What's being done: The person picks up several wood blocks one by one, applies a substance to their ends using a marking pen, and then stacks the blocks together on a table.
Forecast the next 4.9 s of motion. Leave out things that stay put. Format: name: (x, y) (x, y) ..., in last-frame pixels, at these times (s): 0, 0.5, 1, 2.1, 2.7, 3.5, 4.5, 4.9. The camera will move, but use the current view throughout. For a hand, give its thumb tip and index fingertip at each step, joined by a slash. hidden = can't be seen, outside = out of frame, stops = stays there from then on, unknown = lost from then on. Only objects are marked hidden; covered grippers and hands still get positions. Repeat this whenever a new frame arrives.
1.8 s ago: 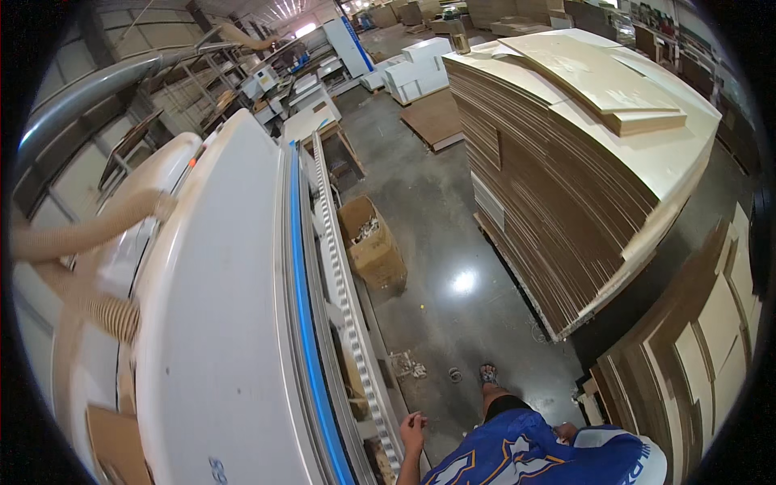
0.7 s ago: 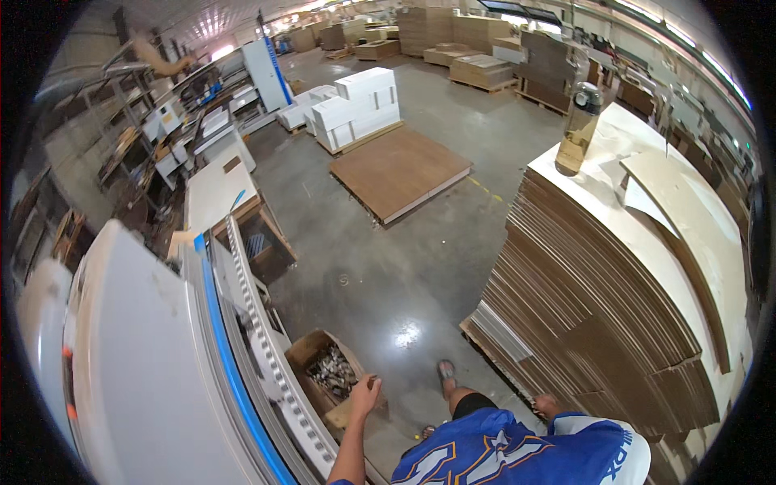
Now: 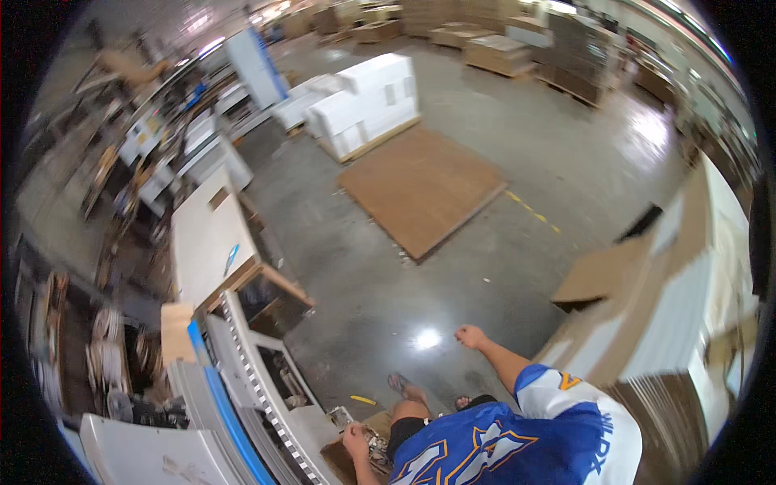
left hand: (356, 420)/(358, 421) (282, 329)/(294, 332) (261, 297)/(272, 302) (254, 297)/(268, 301) (251, 292)/(266, 298) stops
right hand: (454, 333)/(458, 334) (462, 319)/(462, 324) (431, 283)/(433, 281) (255, 209)/(252, 206) (234, 226)/(224, 227) stops

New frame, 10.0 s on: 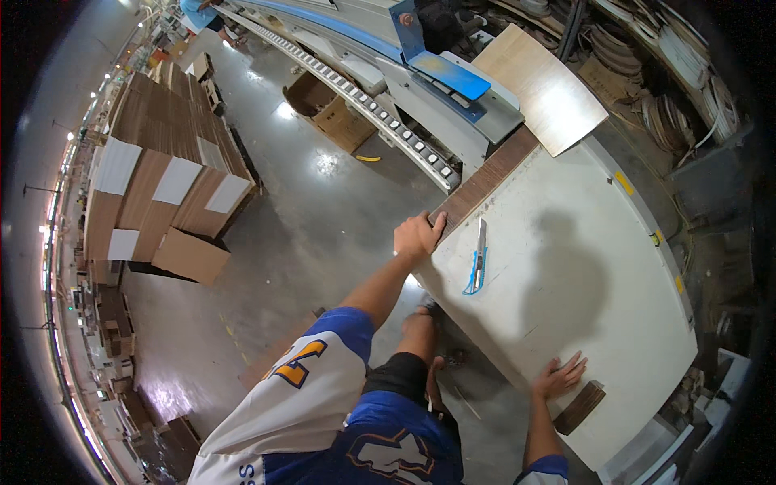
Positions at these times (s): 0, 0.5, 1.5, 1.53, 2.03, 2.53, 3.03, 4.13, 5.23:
long metal roller support rail: (355, 97) (355, 97) (348, 99) (349, 99) (383, 89) (384, 89) (368, 79) stops
left hand: (442, 211)/(426, 219) (448, 220)/(434, 224) (396, 169)/(422, 170) (397, 169)/(421, 171) (432, 136)/(456, 129) (421, 144)/(436, 151) (434, 220)/(427, 232) (434, 205)/(425, 214) (434, 204)/(425, 214)
right hand: (560, 353)/(581, 349) (563, 232)/(585, 231) (553, 229)/(577, 228) (553, 229)/(577, 228) (554, 229)/(579, 230) (552, 221)/(577, 223) (552, 222)/(576, 224) (561, 325)/(582, 316) (560, 322)/(583, 314)

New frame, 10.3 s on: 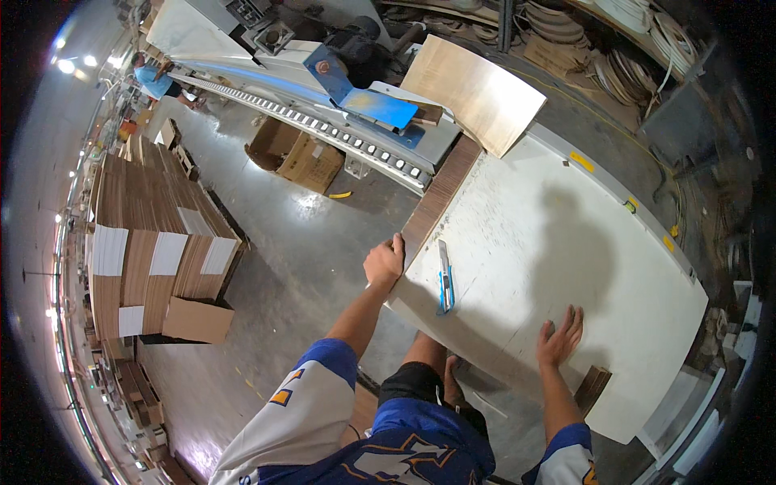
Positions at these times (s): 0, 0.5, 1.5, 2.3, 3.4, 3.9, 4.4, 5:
blue utility knife: (445, 280) (445, 280) (445, 280) (445, 273) (428, 309) (392, 257) (441, 307) (484, 356)
dark brown wood block: (426, 114) (430, 170) (505, 297) (545, 354) (473, 308) (420, 332) (511, 305) (552, 316)
thin brown edge-banding strip: hidden hidden (560, 249) (591, 292) (441, 259) (435, 267) stops
left hand: (398, 232)/(394, 242) (445, 168)/(436, 131) (527, 291)/(523, 275) (457, 272)/(458, 262) (417, 318)/(433, 297) (390, 259)/(395, 248) (442, 319)/(450, 290) (474, 368)/(492, 340)
right hand: (551, 317)/(573, 303) (548, 323)/(570, 309) (544, 313)/(556, 308) (555, 343)/(553, 328) (454, 308)/(479, 306) (399, 339)/(425, 324) (500, 280)/(517, 269) (582, 296)/(573, 292)

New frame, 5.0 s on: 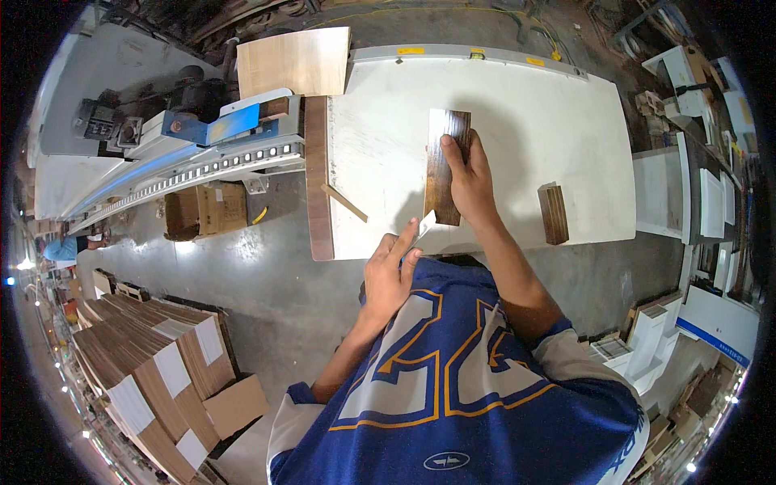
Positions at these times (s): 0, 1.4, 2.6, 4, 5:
blue utility knife: (418, 233) (359, 152) (357, 193) (334, 193) (382, 162)
dark brown wood block: (446, 167) (422, 216) (442, 208) (443, 194) (438, 216)
left hand: (419, 248)/(413, 217) (364, 166)/(355, 148) (361, 199)/(349, 198) (343, 200)/(350, 197) (381, 161)/(386, 148)
right hand: (445, 133)/(446, 138) (418, 181)/(423, 189) (438, 175)/(433, 178) (447, 161)/(445, 158) (438, 181)/(431, 151)

